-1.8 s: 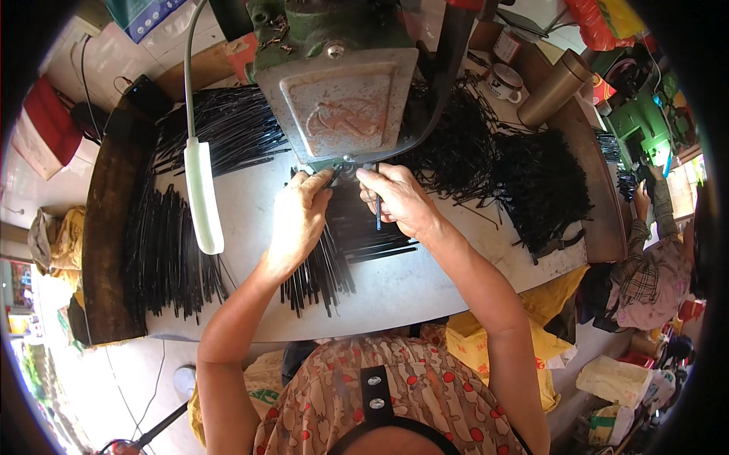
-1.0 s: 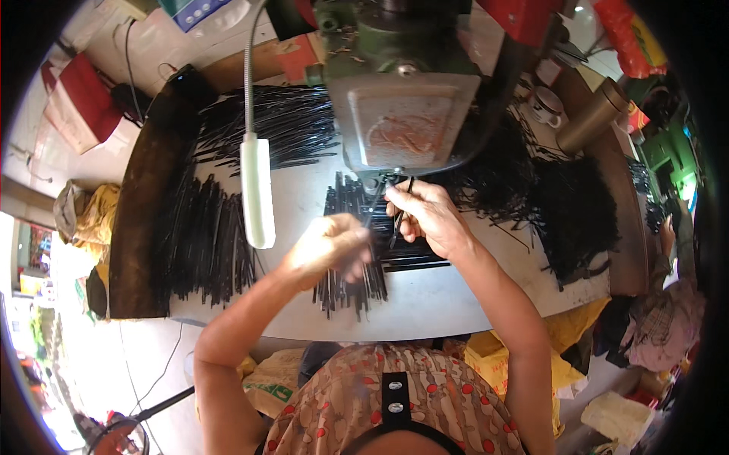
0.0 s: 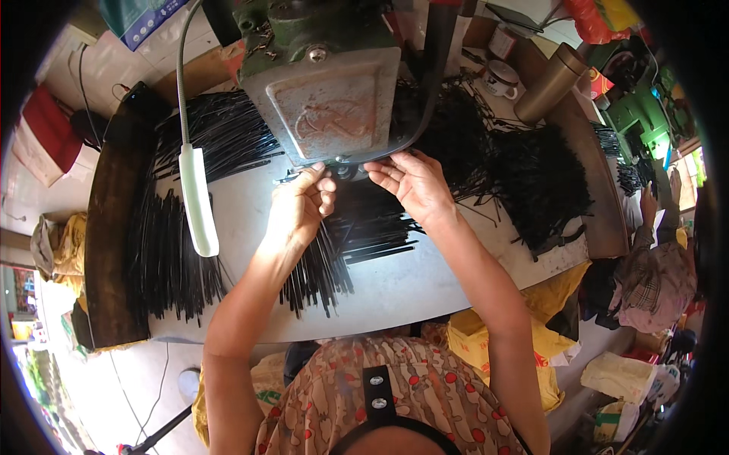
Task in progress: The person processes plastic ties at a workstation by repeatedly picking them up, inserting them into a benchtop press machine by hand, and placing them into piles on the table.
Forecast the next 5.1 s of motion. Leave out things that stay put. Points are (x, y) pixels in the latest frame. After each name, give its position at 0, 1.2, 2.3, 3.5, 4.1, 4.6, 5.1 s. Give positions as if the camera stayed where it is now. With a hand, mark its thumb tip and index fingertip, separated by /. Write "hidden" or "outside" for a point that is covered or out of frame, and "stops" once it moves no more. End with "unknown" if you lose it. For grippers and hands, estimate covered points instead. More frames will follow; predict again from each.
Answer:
long black plastic strip: (319, 169) (341, 185) (323, 211) (329, 222) (330, 221) (335, 232) hidden
thin black tie: hidden hidden (416, 242) (394, 249) (370, 242) (321, 248) hidden
left hand: (318, 163)/(325, 173) (308, 175)/(312, 177) (334, 202)/(332, 180) (336, 196)/(322, 191) (340, 183)/(324, 179) (334, 185)/(317, 178) (264, 221)/(256, 210)
right hand: (395, 148)/(383, 149) (507, 166)/(504, 155) (356, 173)/(362, 192) (355, 182)/(352, 194) (344, 176)/(344, 191) (417, 169)/(415, 176) (475, 206)/(474, 209)

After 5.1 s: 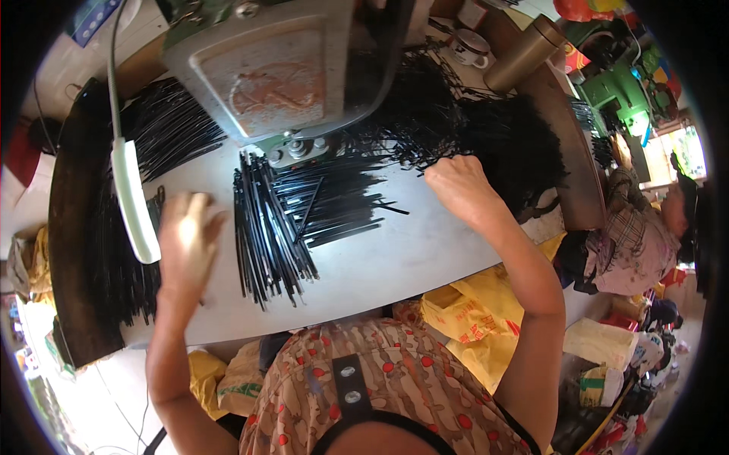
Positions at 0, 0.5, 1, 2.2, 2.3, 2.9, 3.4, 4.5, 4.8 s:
short black plastic strip: hidden hidden (278, 180) (284, 154) (288, 154) (344, 172) (360, 140) (344, 133) (345, 132)
long black plastic strip: hidden hidden hidden hidden hidden hidden (228, 219) (271, 170) (272, 169)
left hand: (217, 212)/(208, 201) (304, 203)/(295, 199) (278, 189)/(282, 186) (284, 167)/(281, 153) (295, 174)/(293, 160) (233, 205)/(228, 207) (223, 205)/(222, 211) (277, 174)/(276, 151) (278, 174)/(277, 151)
right hand: (444, 180)/(442, 182) (401, 173)/(396, 168) (318, 161)/(317, 166) (308, 150)/(316, 162) (305, 149)/(311, 163) (332, 140)/(327, 152) (359, 135)/(354, 140) (334, 131)/(328, 125) (333, 132)/(328, 127)

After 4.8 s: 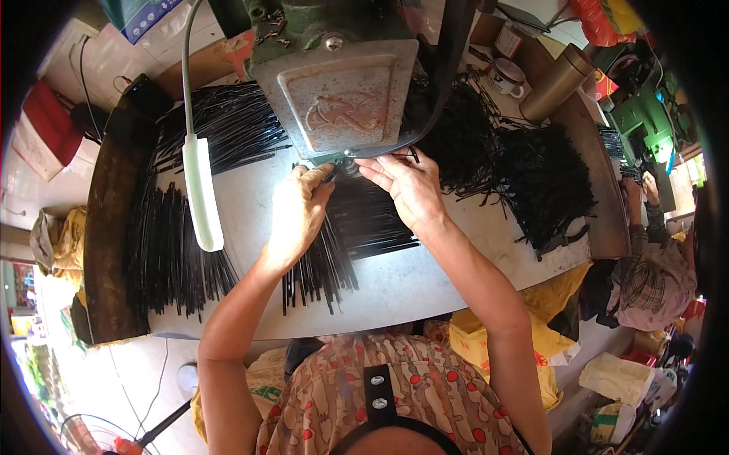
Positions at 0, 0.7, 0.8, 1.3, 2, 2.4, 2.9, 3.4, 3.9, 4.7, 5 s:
short black plastic strip: (393, 154) (395, 156) (395, 156) (378, 189) (385, 157) (382, 154) (382, 155) (382, 155) hidden hidden hidden
long black plastic strip: (322, 182) (301, 201) (316, 186) (358, 221) (335, 164) (328, 161) (325, 163) (327, 163) (338, 164) (327, 223) (322, 223)
left hand: (329, 187)/(328, 166) (323, 189)/(326, 169) (311, 194)/(310, 188) (358, 237)/(353, 234) (325, 160)/(335, 172) (319, 156)/(330, 166) (321, 157)/(332, 168) (322, 157)/(333, 168) (323, 162)/(333, 172) (320, 181)/(319, 179) (320, 181)/(322, 182)
right hand: (383, 152)/(378, 147) (389, 156)/(384, 154) (392, 158)/(389, 160) (368, 189)/(367, 192) (399, 146)/(388, 145) (395, 144)/(385, 145) (394, 148)/(386, 151) (395, 147)/(384, 148) (394, 149)/(385, 152) (523, 162)/(525, 151) (529, 166)/(527, 156)

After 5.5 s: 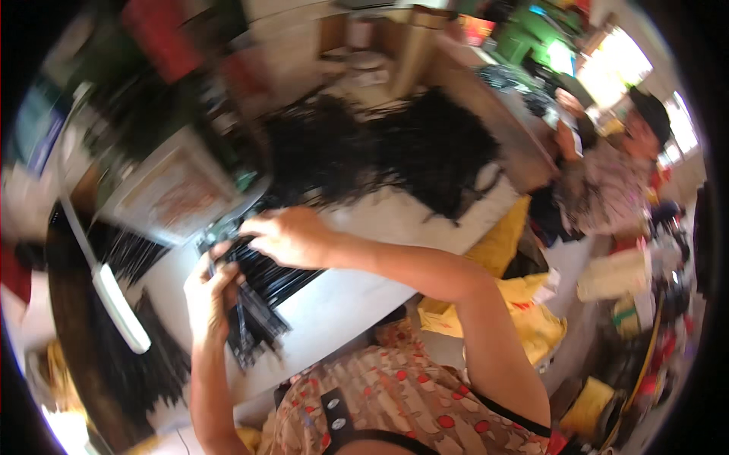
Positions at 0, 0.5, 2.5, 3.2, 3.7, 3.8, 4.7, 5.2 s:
long black plastic strip: (241, 293) (239, 283) (248, 287) (181, 324) hidden hidden hidden hidden
thin black tie: hidden (328, 261) (286, 289) hidden hidden hidden hidden hidden
short black plastic strip: hidden hidden hidden (330, 249) (333, 246) (333, 249) (230, 245) (232, 240)
left hand: (233, 265)/(226, 247) (235, 260)/(231, 232) (239, 238)/(224, 242) (172, 302)/(159, 284) (317, 262)/(316, 254) (319, 265)/(317, 255) (228, 264)/(228, 255) (229, 252)/(229, 243)
right hand: (258, 244)/(250, 231) (248, 226)/(250, 232) (239, 228)/(247, 243) (332, 180)/(333, 186) (336, 214)/(333, 210) (336, 214)/(335, 211) (348, 196)/(343, 196) (284, 213)/(279, 211)

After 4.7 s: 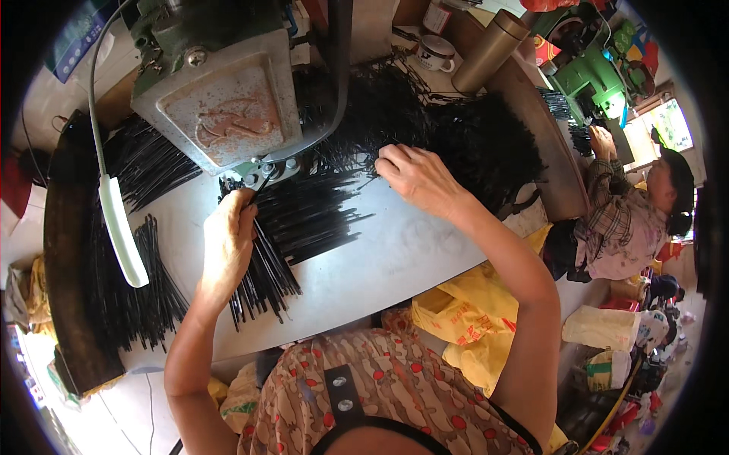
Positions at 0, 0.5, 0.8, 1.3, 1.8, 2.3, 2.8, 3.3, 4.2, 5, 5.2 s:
short black plastic strip: (259, 189) (262, 183) (254, 183) (257, 180) (262, 179) (298, 203) (339, 154) (320, 156) (316, 152) (290, 187) (301, 178)
long black plastic strip: hidden hidden hidden hidden hidden hidden (228, 255) (249, 194) (251, 189) (275, 226) (283, 222)
left hand: (251, 208)/(253, 199) (256, 195)/(257, 186) (250, 193)/(252, 184) (251, 192)/(252, 182) (256, 194)/(255, 183) (254, 222)/(249, 214) (218, 225)/(217, 229) (252, 200)/(249, 182) (252, 201)/(253, 180) (274, 240)/(274, 252) (281, 239)/(280, 248)
right hand: (394, 170)/(389, 168) (328, 169)/(321, 166) (291, 177)/(289, 184) (286, 179)/(288, 183) (286, 177)/(287, 179) (288, 172)/(291, 183) (335, 143)/(332, 150) (317, 153)/(313, 157) (311, 149)/(304, 149) (270, 207)/(273, 213) (286, 190)/(282, 197)

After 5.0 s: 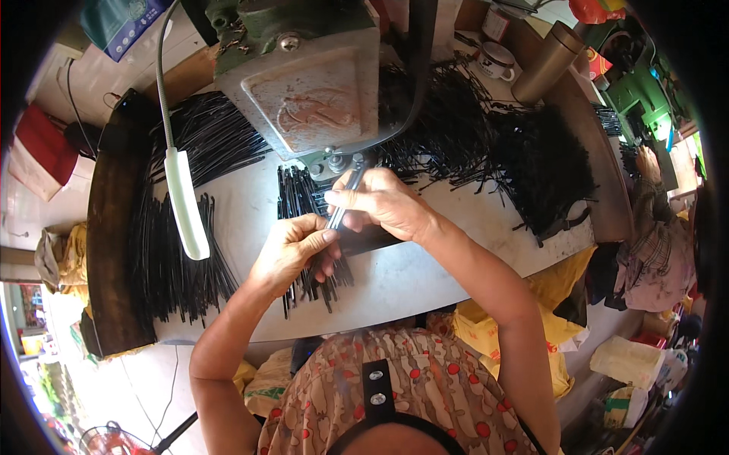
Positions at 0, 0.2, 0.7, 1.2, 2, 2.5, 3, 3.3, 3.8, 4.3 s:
short black plastic strip: (355, 180) (367, 173) (367, 152) (362, 151) hidden hidden hidden hidden hidden hidden
long black plastic strip: (337, 216) (345, 213) (323, 166) (313, 162) (319, 163) (330, 213) (314, 222) (306, 231) (304, 230) (313, 220)
left hand: (334, 230)/(333, 242) (342, 229)/(339, 238) (328, 188)/(338, 201) (312, 155)/(323, 164) (310, 157)/(319, 167) (312, 178)/(312, 174) (310, 177)/(312, 181) (307, 186)/(307, 191) (311, 198)/(310, 200) (325, 198)/(325, 186)
right hand: (335, 197)/(336, 203) (352, 182)/(346, 189) (383, 139)/(374, 139) (380, 134)/(369, 136) (396, 145)/(391, 151) (533, 145)/(531, 137) (533, 134)/(531, 127) (534, 147)/(534, 141) (449, 187)/(449, 178) (364, 183)/(363, 171)

